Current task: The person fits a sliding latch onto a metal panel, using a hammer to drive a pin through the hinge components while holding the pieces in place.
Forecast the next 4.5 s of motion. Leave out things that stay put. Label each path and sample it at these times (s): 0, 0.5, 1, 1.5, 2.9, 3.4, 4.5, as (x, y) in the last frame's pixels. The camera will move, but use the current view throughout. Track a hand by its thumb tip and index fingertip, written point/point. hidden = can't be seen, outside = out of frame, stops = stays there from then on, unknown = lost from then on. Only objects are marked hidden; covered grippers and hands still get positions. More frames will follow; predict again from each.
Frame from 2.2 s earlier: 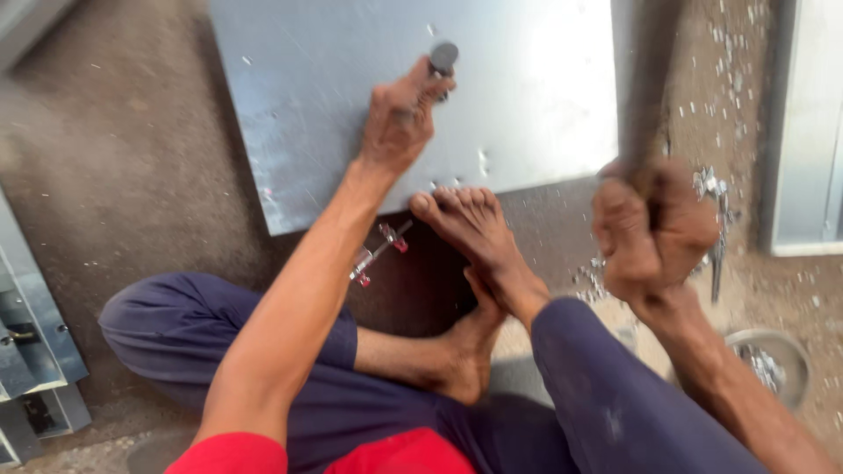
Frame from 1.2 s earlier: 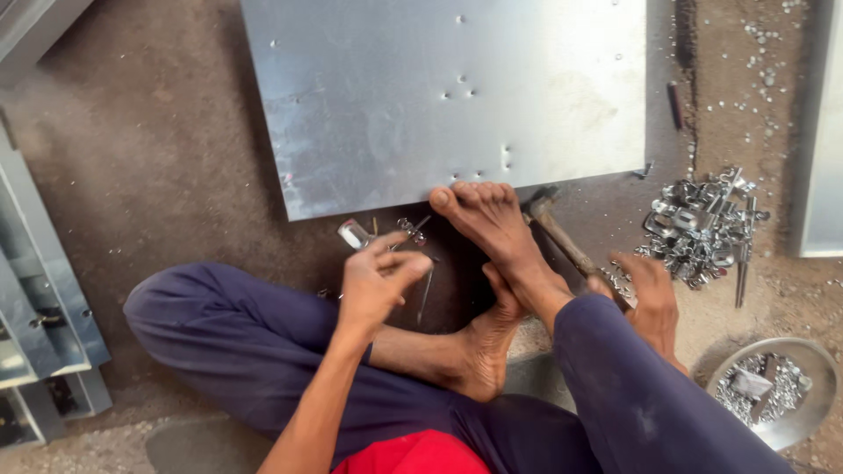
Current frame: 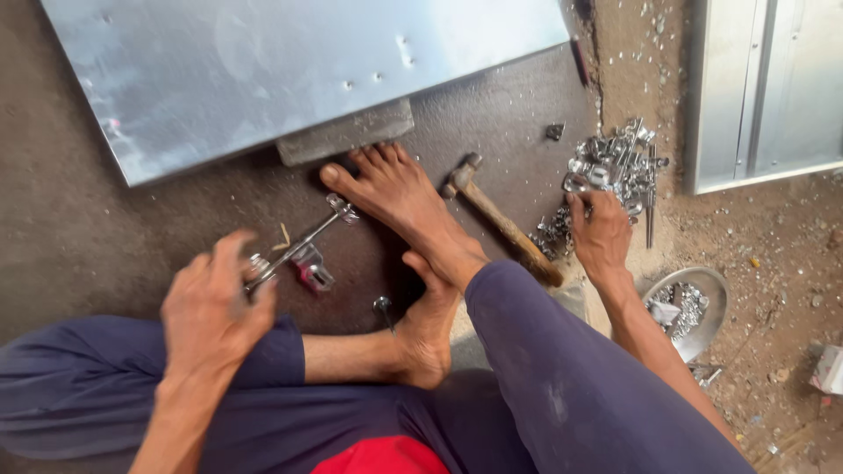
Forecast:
galvanized metal panel: (310, 39) (310, 39) (310, 39) (310, 39) (310, 39) (310, 39) outside
sliding latch bolt with hasp: (296, 246) (263, 252) (245, 280) stops
chrome latch staple plate: (257, 269) (178, 280) (319, 202) (383, 175) (397, 146) (370, 86) (370, 71)
chrome bolt guide bracket: (342, 208) (304, 220) stops
left hand: (256, 290)/(237, 244) (192, 294)/(181, 238) (320, 215)/(316, 198) (385, 203)/(389, 184) (378, 174)/(387, 148) (355, 82)/(341, 72) (151, 168)/(147, 143)
right hand: (341, 192)/(321, 171) (339, 190)/(321, 172) (371, 195)/(356, 169) (399, 209)/(407, 190) (414, 150)/(412, 137) (391, 71)/(391, 62) (358, 133)/(364, 79)

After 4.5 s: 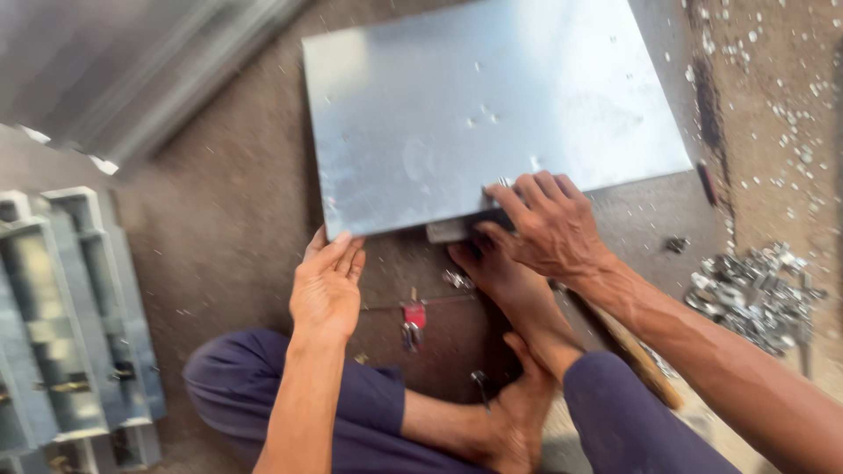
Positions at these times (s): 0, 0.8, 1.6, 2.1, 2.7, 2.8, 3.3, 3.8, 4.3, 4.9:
galvanized metal panel: (485, 103) (458, 128) (406, 97) (410, 122) (412, 155) (405, 163) (402, 147) (411, 150) (402, 146) (453, 119)
wooden-handled hammer: (624, 342) (624, 342) (624, 342) (624, 342) (624, 342) (624, 342) (551, 257) (629, 202) (507, 252) (590, 123)
rectangular steel block: (450, 230) hidden (472, 204) (477, 212) stops
left hand: (345, 237)/(343, 220) (509, 216)/(509, 208) (417, 144)/(429, 146) (436, 196)/(439, 199) (446, 240)/(450, 235) (443, 237)/(444, 229) (443, 236)/(424, 217) (448, 236)/(427, 217) (449, 232)/(420, 208) (469, 212)/(467, 218)
right hand: (482, 229)/(495, 191) (522, 183)/(516, 185) (461, 241)/(487, 161) (540, 181)/(537, 163) (535, 229)/(538, 225) (488, 271)/(481, 255) (527, 303)/(525, 291) (482, 290)/(479, 271) (520, 277)/(534, 283) (546, 183)/(577, 173)

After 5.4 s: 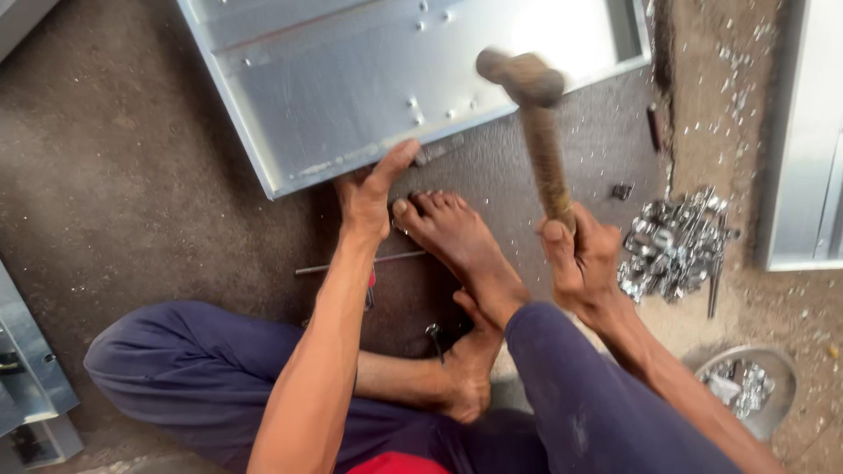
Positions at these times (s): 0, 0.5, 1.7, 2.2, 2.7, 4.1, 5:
galvanized metal panel: (421, 33) (421, 31) (357, 18) stops
wooden-handled hammer: (545, 158) (511, 165) (584, 240) stops
chrome bolt guide bracket: hidden hidden (628, 192) (510, 191) (529, 199) (550, 187) (519, 205)
left hand: (412, 158)/(390, 132) (405, 150)/(380, 127) (609, 250)/(622, 171) (536, 202)/(536, 169) (533, 209)/(535, 172) (542, 188)/(556, 167) (509, 208)/(514, 151)
right hand: (542, 227)/(545, 239) (416, 227)/(405, 203) (633, 198)/(634, 193) (629, 271)/(634, 263) (643, 257)/(646, 257) (550, 200)/(568, 189) (531, 207)/(532, 190)

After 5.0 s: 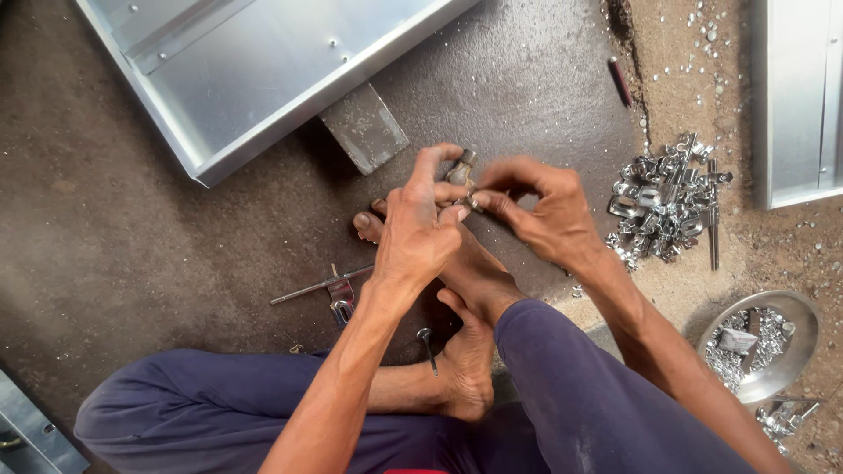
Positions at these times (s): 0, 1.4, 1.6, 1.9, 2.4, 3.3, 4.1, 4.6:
galvanized metal panel: (250, 39) outside outside (336, 57) (341, 34) (369, 77) (394, 69) (383, 73)
wooden-handled hammer: (465, 171) (465, 171) (465, 171) (465, 171) (465, 171) (465, 171) (478, 212) (460, 205)
chrome bolt guide bracket: (468, 200) outside outside hidden hidden hidden hidden hidden
left hand: (458, 205)/(451, 146) outside (184, 4)/outside (329, 179)/(325, 149) (333, 193)/(347, 176) (387, 212)/(391, 202) (387, 216)/(386, 202) (383, 210)/(376, 193)
right hand: (482, 200)/(480, 182) outside outside (390, 110)/(378, 128) (389, 127)/(391, 127) (473, 180)/(492, 161) (503, 260)/(496, 250) (510, 243)/(522, 240)

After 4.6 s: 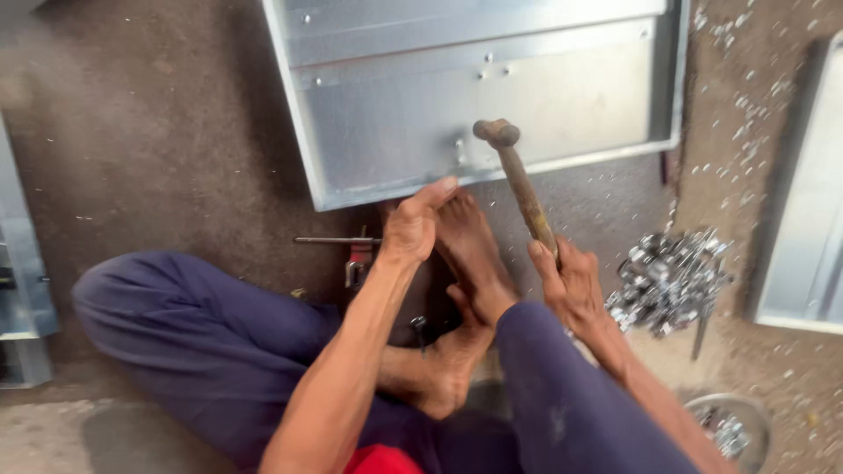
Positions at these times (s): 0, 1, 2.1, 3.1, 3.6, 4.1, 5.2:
galvanized metal panel: (485, 63) outside (509, 48) (516, 46) (511, 53) (499, 39) (523, 71)
wooden-handled hammer: (524, 195) hidden (557, 214) (539, 191) (525, 196) (577, 232) hidden
left hand: (450, 178)/(445, 163) (461, 11)/(476, 26) (380, 73)/(341, 85) (397, 105)/(364, 104) (394, 107)/(360, 102) (386, 106)/(345, 102) (379, 194)/(375, 211)
right hand: (551, 248)/(558, 252) (448, 94)/(447, 82) (570, 260)/(599, 238) (559, 256)/(553, 273) (564, 253)/(544, 258) (566, 265)/(551, 259) (591, 208)/(560, 202)

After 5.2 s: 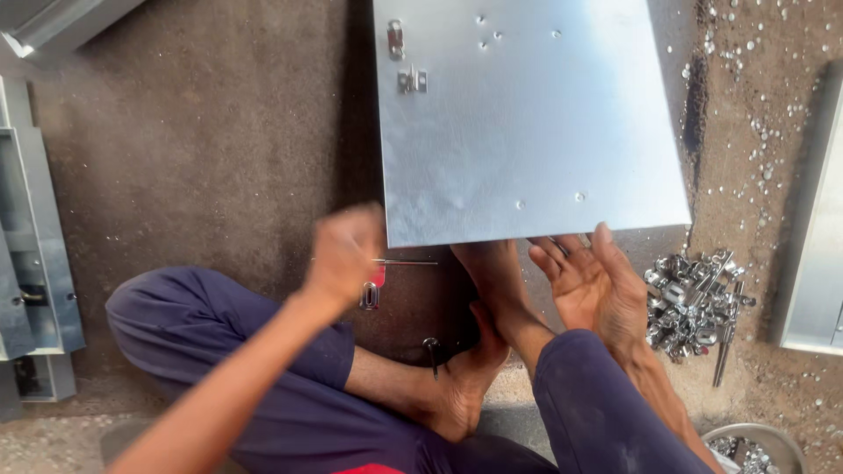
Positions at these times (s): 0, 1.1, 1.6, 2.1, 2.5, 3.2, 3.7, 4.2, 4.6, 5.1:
galvanized metal panel: (524, 86) (524, 97) (484, 129) stops
sliding latch bolt with hasp: (379, 267) (372, 284) (347, 237) (396, 274) (352, 321) (439, 107) (412, 74) (407, 71) (411, 69) (414, 76)
chrome latch staple plate: (412, 82) (423, 74) (403, 134) (403, 134) (403, 134) (403, 134) hidden hidden hidden hidden
chrome bolt guide bracket: (395, 39) (408, 38) (394, 89) (394, 89) (394, 89) (394, 89) hidden hidden hidden hidden
chrome bolt guide bracket: hidden hidden (344, 188) (418, 214) (386, 249) (535, 103) (444, 80) stops
left hand: (379, 210)/(375, 227) (418, 237)/(413, 244) (341, 190)/(339, 183) (408, 220)/(411, 205) (377, 252)/(382, 238) (525, 104)/(528, 102) (438, 88)/(435, 74) (442, 83)/(436, 73) (444, 83)/(438, 67) (447, 83)/(449, 71)
right hand: (588, 228)/(558, 220) (585, 217)/(564, 226) (668, 314)/(668, 303) (638, 327)/(638, 318) (653, 310)/(656, 302) (637, 213)/(636, 213) (488, 66)/(483, 60) (456, 58)/(450, 57) (455, 55)/(456, 46) (469, 85)/(473, 83)

